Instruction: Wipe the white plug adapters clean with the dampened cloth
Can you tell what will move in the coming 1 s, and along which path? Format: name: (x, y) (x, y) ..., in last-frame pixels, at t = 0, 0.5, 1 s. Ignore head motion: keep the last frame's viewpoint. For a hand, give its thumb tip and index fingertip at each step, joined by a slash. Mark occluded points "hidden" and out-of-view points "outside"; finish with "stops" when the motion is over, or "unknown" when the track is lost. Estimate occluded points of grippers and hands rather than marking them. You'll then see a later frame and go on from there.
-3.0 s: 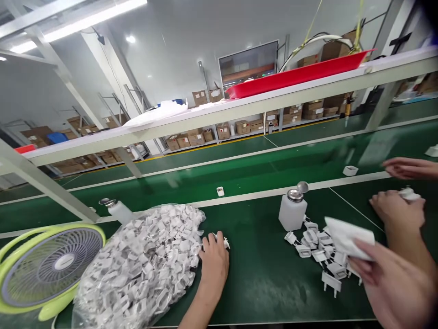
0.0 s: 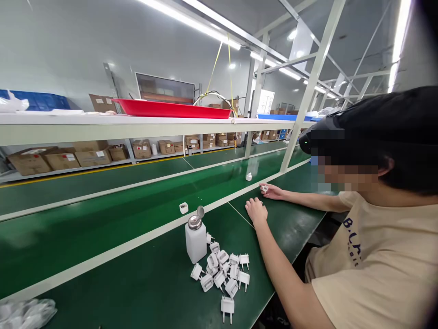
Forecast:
right hand: (241, 199)/(240, 194) (241, 203)/(241, 198) (259, 202)/(251, 203)

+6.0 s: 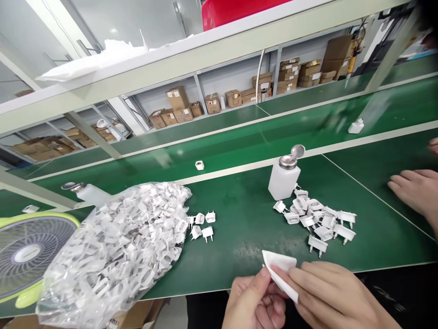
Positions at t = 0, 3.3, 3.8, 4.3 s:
white cleaning cloth: (281, 271) hidden hidden (295, 307)
left hand: (264, 264)/(288, 296) (284, 318)/(284, 287) unknown

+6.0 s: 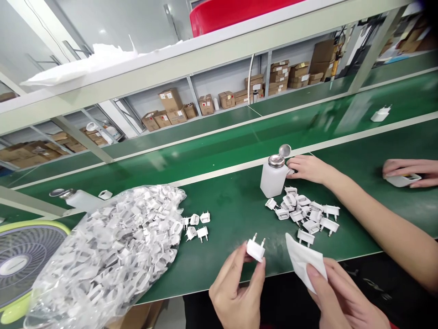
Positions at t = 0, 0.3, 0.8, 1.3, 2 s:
white cleaning cloth: (306, 261) (271, 261) (300, 262) (290, 253) (315, 261)
white plug adapter: (255, 249) (258, 252) (255, 261) (253, 260) (275, 239)
left hand: (258, 259)/(248, 245) (260, 266)/(252, 249) (248, 268)/(249, 252) (260, 270)/(252, 252) (280, 244)/(274, 237)
right hand: (302, 270)/(303, 270) (287, 283)/(268, 262) (309, 272)/(297, 257) (291, 267)/(286, 258) (321, 257)/(310, 255)

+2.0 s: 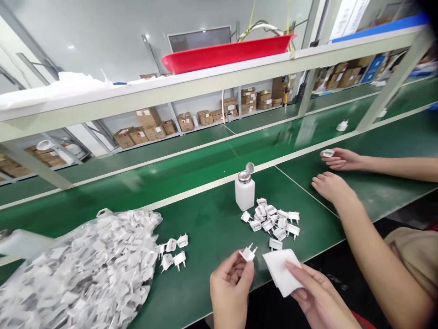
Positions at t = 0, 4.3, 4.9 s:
white cleaning cloth: (283, 270) (260, 254) (256, 258)
white plug adapter: (183, 241) (251, 262) (250, 263)
left hand: (253, 259)/(249, 252) (243, 269)/(251, 260) (238, 273)/(250, 259)
right hand: (286, 265)/(279, 265) (269, 255)/(266, 247) (269, 264)/(251, 255)

